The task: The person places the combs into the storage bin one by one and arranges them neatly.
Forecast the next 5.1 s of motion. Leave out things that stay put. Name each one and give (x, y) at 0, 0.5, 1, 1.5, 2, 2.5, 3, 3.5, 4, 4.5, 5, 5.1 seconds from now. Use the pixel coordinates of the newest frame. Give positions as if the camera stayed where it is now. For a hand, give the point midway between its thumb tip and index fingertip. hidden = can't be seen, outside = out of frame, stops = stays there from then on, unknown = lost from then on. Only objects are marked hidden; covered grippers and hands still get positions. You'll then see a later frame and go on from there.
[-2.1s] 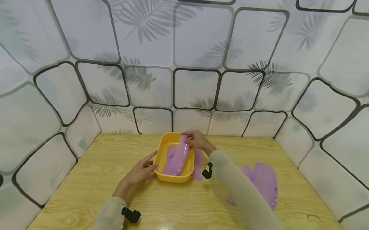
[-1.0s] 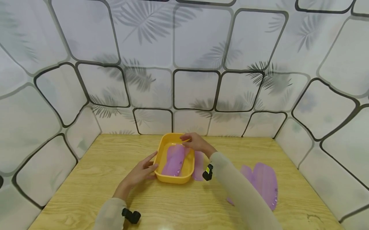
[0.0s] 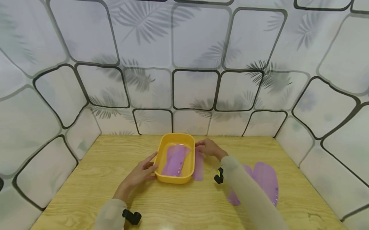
translucent purple comb: (199, 165) (200, 167) (201, 171) (202, 172) (203, 173) (205, 173) (207, 170) (210, 168) (211, 167) (212, 161) (208, 159) (206, 158)
right hand: (196, 146) (201, 155) (205, 160) (208, 162) (210, 163) (212, 161) (213, 158) (216, 156) (217, 154) (218, 149) (213, 146) (212, 146)

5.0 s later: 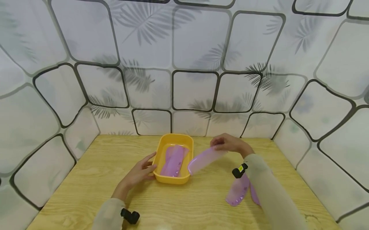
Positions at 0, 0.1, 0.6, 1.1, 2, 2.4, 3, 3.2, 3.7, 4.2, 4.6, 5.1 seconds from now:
translucent purple comb: (206, 159) (205, 158) (194, 155) (185, 155) (178, 158) (175, 160) (171, 159) (167, 159) stops
right hand: (212, 147) (210, 146) (201, 143) (192, 143) (182, 143) (179, 144) (180, 145) (182, 145) (197, 152) (227, 159) (244, 163) (247, 165)

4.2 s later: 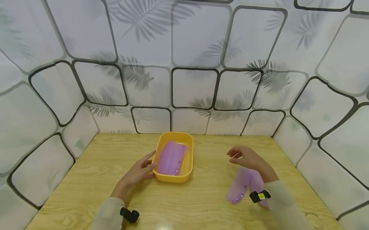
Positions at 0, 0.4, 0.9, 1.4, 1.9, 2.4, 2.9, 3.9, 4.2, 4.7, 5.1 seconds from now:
translucent purple comb: (239, 185) (239, 185) (239, 185) (241, 185) (238, 185) (235, 185) (235, 186) (235, 184) (235, 182) (231, 178) (228, 175)
right hand: (227, 158) (244, 162) (247, 163) (248, 166) (242, 168) (236, 172) (233, 175) (230, 167) (230, 165) (228, 160) (225, 158)

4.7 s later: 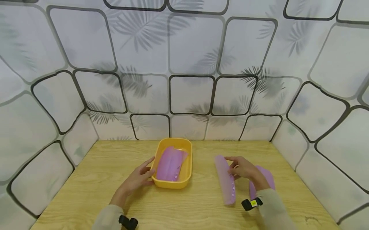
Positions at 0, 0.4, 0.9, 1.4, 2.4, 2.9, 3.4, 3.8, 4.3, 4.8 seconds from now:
translucent purple comb: (225, 180) (223, 178) (219, 174) (212, 169) (203, 164) (198, 164) (194, 161) (190, 160) (185, 160) (184, 161)
right hand: (226, 164) (223, 162) (219, 159) (213, 154) (204, 149) (200, 149) (197, 148) (193, 148) (189, 147) (187, 149)

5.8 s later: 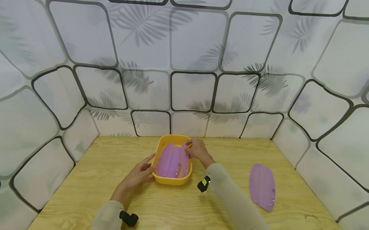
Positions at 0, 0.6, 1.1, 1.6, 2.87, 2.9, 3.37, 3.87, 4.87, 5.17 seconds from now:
right hand: (186, 148) (186, 148) (189, 148) (204, 150) (260, 168) (261, 169) (267, 174) (269, 177) (268, 179) (266, 180)

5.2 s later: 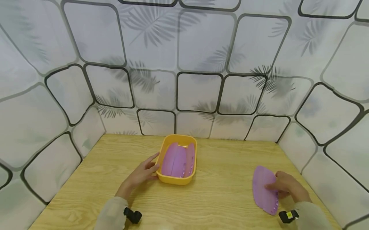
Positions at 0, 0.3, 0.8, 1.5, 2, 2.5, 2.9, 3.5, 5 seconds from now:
translucent purple comb: (269, 191) (269, 191) (269, 189) (265, 183) (256, 177) (244, 175) (237, 172) (230, 171) (213, 165)
right hand: (271, 183) (270, 184) (270, 177) (266, 169) (256, 163) (245, 161) (237, 158) (229, 157) (214, 150)

